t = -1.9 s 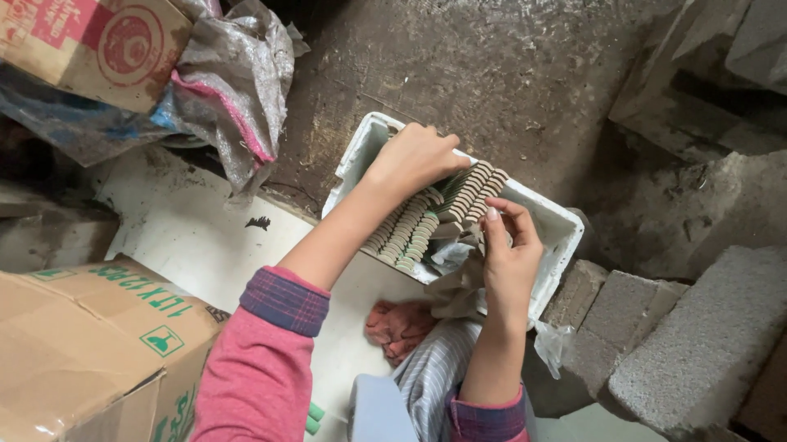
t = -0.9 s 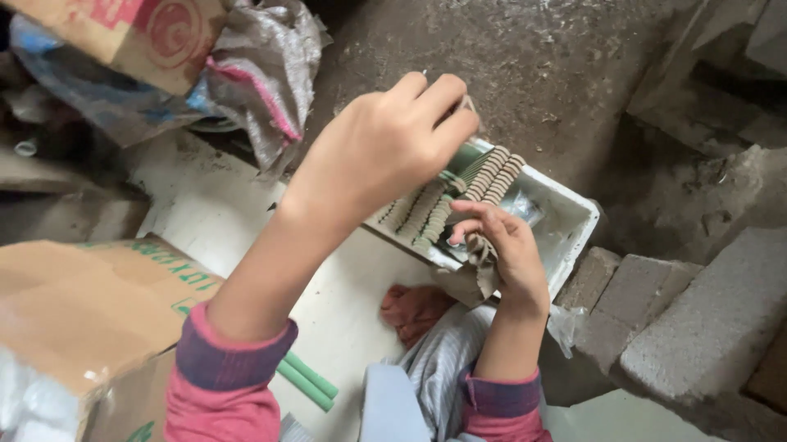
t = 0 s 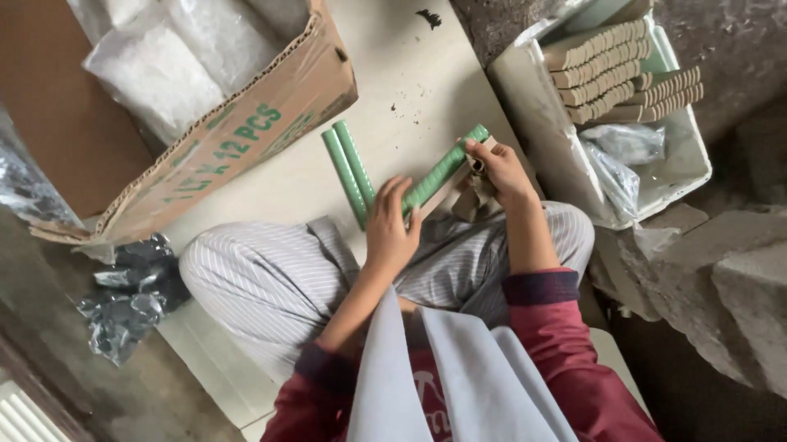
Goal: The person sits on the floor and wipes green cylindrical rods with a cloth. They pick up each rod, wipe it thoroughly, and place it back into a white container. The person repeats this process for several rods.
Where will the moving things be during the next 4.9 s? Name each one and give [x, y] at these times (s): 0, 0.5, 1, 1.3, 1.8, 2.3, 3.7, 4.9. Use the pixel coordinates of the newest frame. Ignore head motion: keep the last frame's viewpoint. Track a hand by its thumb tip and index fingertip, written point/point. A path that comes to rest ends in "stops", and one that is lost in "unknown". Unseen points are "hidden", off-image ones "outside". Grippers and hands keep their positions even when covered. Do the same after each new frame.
grey-brown wiping cloth: [473, 198] [473, 193] [480, 194] [482, 193] [488, 190] [489, 321] [443, 312] [396, 374]
green patterned rod with beige back: [445, 184] [445, 184] [450, 195] [449, 195] [458, 186] [429, 239] [418, 325] [380, 396]
green patterned rod with beige back: [437, 177] [436, 163] [439, 161] [438, 160] [430, 176] stops
left hand: [413, 210]/[410, 179] [425, 187]/[417, 171] [419, 191]/[419, 169] [420, 186]/[417, 162] [429, 198]/[433, 209] [342, 312]/[410, 265] [366, 389]/[401, 359] outside/[389, 334]
right hand: [457, 137]/[470, 157] [468, 146]/[476, 160] [487, 143]/[492, 151] [487, 142]/[495, 148] [484, 144]/[474, 137] [448, 373]/[426, 300] [491, 336]/[450, 317] [421, 393]/[402, 400]

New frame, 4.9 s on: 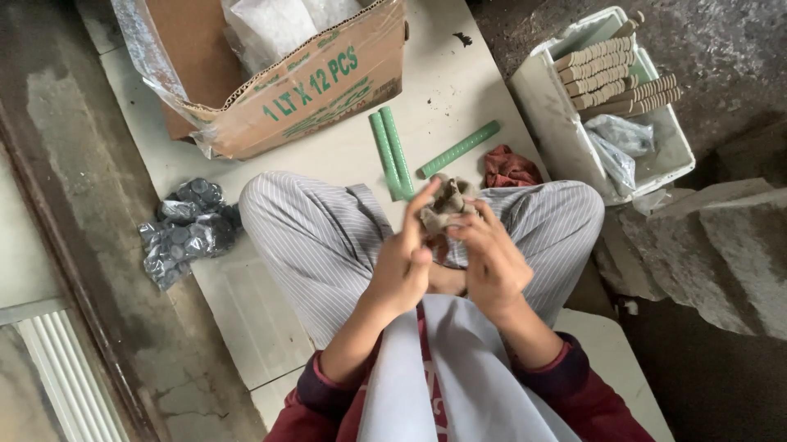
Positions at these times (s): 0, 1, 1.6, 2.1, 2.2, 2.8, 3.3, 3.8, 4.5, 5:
grey-brown wiping cloth: [445, 209] [432, 225] [428, 192] [492, 232] [513, 209] [417, 186] [463, 193] [427, 227] [437, 203] [438, 202]
green patterned rod with beige back: [434, 215] [434, 179] [393, 169] [356, 157] [363, 159] [433, 182] [423, 216] [384, 167] [383, 145] [380, 140]
left hand: [434, 252]/[440, 183] [409, 196]/[427, 184] [398, 189]/[409, 158] [351, 158]/[354, 122] [354, 159]/[365, 125] [430, 224]/[423, 193] [405, 209]/[420, 201] [381, 162]/[376, 160] [388, 151]/[377, 151] [379, 154]/[374, 156]
right hand: [463, 227]/[448, 231] [429, 238]/[419, 234] [411, 217]/[400, 198] [506, 197]/[499, 200] [538, 177]/[526, 176] [435, 212]/[414, 204] [425, 236]/[409, 235] [438, 193]/[436, 194] [434, 152]/[456, 176] [446, 165]/[456, 177]

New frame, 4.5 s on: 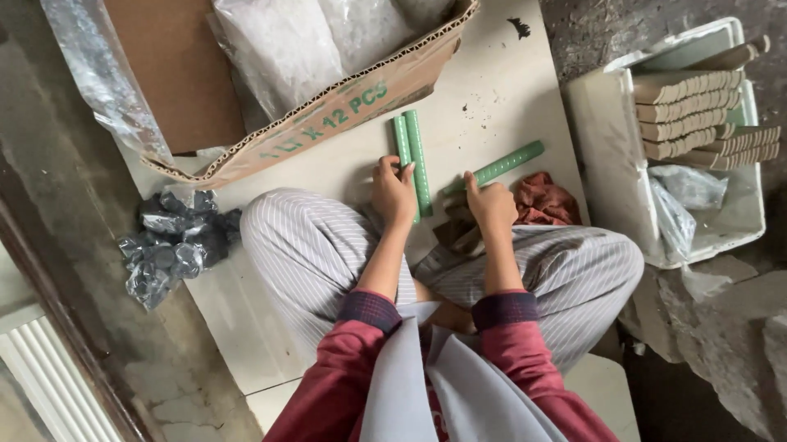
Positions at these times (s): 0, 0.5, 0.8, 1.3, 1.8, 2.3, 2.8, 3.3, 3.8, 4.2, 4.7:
grey-brown wiping cloth: [459, 231] [461, 228] [438, 233] [431, 201] [429, 211] [435, 217] [461, 159] [430, 201] [430, 265] [488, 219] [409, 180]
green patterned rod with beige back: [496, 168] [500, 160] [434, 150] [415, 161] [420, 165] [429, 210] [448, 224] [420, 234] [405, 201] [411, 234] [391, 205]
left hand: [411, 164]/[397, 162] [399, 166]/[393, 166] [400, 167]/[397, 165] [407, 152]/[415, 145] [407, 180]/[415, 168] [406, 221]/[417, 207] [416, 245]/[432, 235] [414, 231]/[425, 213] [395, 214]/[408, 186] [388, 215]/[432, 180] [394, 217]/[400, 176]
right hand: [464, 175]/[484, 199] [475, 189]/[484, 200] [423, 195]/[440, 194] [437, 197]/[430, 184] [419, 192]/[411, 183] [432, 208]/[421, 201] [469, 190]/[469, 173] [433, 243]/[414, 237] [437, 300]/[417, 293] [521, 238]/[524, 212] [394, 220]/[387, 204]

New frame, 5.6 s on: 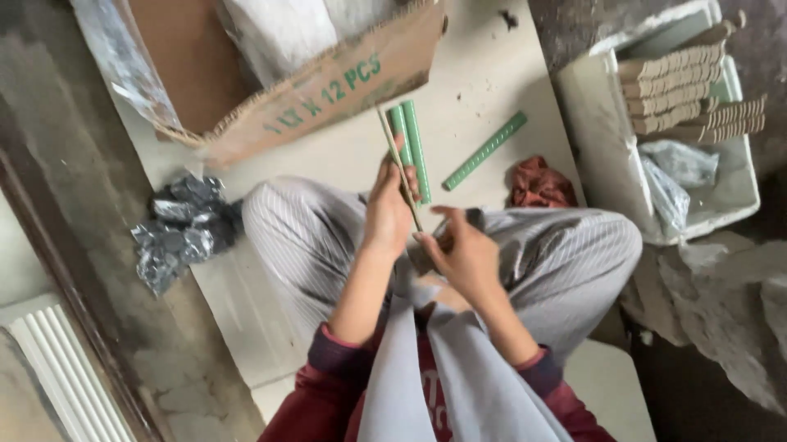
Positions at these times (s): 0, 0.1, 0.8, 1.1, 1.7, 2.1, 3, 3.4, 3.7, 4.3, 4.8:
grey-brown wiping cloth: [430, 252] [471, 220] [472, 226] [472, 226] [472, 226] [472, 226] [478, 224] [557, 207] [511, 259] [623, 273] [579, 266]
green patterned rod with beige back: [400, 169] [404, 165] [408, 149] [404, 150] hidden hidden hidden hidden hidden hidden hidden
green patterned rod with beige back: [484, 151] [484, 151] [484, 151] [484, 151] [484, 151] [484, 151] [495, 151] [531, 164] [557, 255] [525, 329] [497, 351]
green patterned rod stack: [417, 152] [417, 152] [417, 152] [416, 138] [402, 146] [401, 144] [411, 161] stops
left hand: [394, 163]/[398, 137] [397, 163]/[390, 144] [408, 154]/[394, 142] [406, 157]/[393, 150] [395, 164]/[394, 158] [411, 163]/[395, 155] [466, 195]/[462, 176] [489, 218]/[499, 206] [473, 293]/[481, 269] [470, 337]/[487, 330] [458, 346]/[464, 350]
right hand: [421, 238]/[435, 212] [422, 210]/[426, 208] [425, 192]/[430, 193] [424, 181]/[432, 176] [416, 186]/[417, 184] [420, 185]/[423, 185] [510, 188]/[494, 190] [580, 228]/[604, 186] [523, 291]/[510, 277] [607, 325]/[583, 264] [597, 300]/[551, 261]

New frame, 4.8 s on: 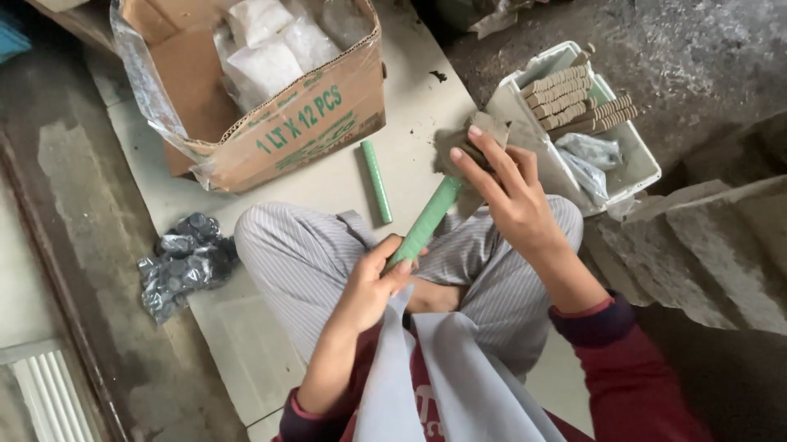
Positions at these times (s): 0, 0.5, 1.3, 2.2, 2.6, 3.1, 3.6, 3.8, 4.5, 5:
grey-brown wiping cloth: [473, 153] [459, 203] [399, 222] [415, 240] [463, 155] [392, 219] [385, 267] [398, 269] stops
green patterned rod with beige back: [429, 220] [388, 176] [420, 195] [430, 181] [424, 210] [392, 180] [368, 175] [370, 173] [374, 173] [376, 177]
left hand: [414, 257]/[420, 263] [301, 209]/[380, 207] [399, 242]/[424, 276] [374, 255]/[409, 211] [380, 263]/[418, 231] [362, 205]/[381, 194] [362, 188]/[372, 192] [371, 187]/[371, 181] [388, 200]/[369, 189] [390, 205]/[370, 190]
right hand: [488, 170]/[452, 150] [477, 182]/[471, 167] [404, 270]/[400, 229] [411, 257]/[398, 259] [470, 157]/[459, 152] [390, 233]/[380, 227] [385, 261]/[386, 261] [399, 224]/[395, 223] [394, 222]/[392, 204] [396, 223]/[402, 217]

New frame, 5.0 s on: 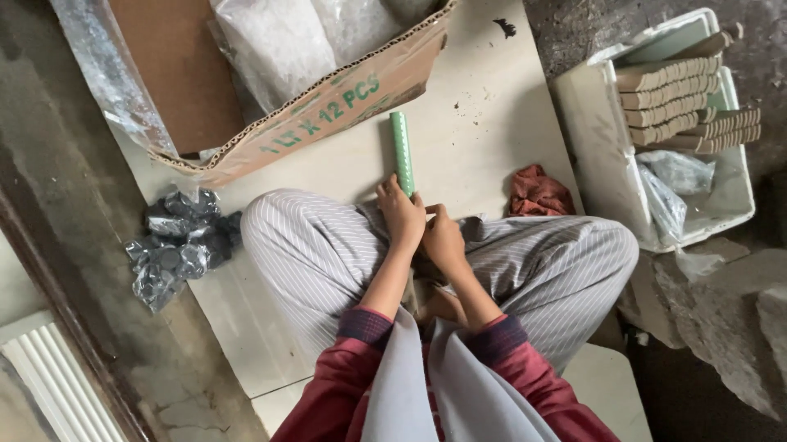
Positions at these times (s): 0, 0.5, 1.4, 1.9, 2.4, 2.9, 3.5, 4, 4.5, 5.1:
grey-brown wiping cloth: [424, 295] [510, 250] hidden hidden hidden [513, 216] [521, 213] [515, 205] [588, 251] outside
green patterned rod with beige back: hidden hidden hidden outside [551, 120] [485, 144] [490, 138] [484, 140] [470, 112] [473, 209]
green patterned rod with beige back: hidden hidden hidden outside [591, 131] [506, 149] [513, 151] stops
left hand: [416, 196]/[394, 175] [514, 154]/[510, 122] [701, 50]/[692, 48] outside [506, 140]/[504, 128] [454, 171]/[450, 161] [467, 171]/[455, 163] [461, 171]/[448, 166] [463, 199]/[452, 168] [478, 292]/[475, 258]
right hand: [421, 223]/[428, 214] [511, 185]/[510, 192] [485, 177]/[472, 184] [501, 166]/[496, 176] [596, 138]/[553, 136] [487, 175]/[483, 188] [498, 172]/[493, 190] [516, 160]/[506, 174] [586, 210]/[593, 173] [510, 266]/[491, 270]

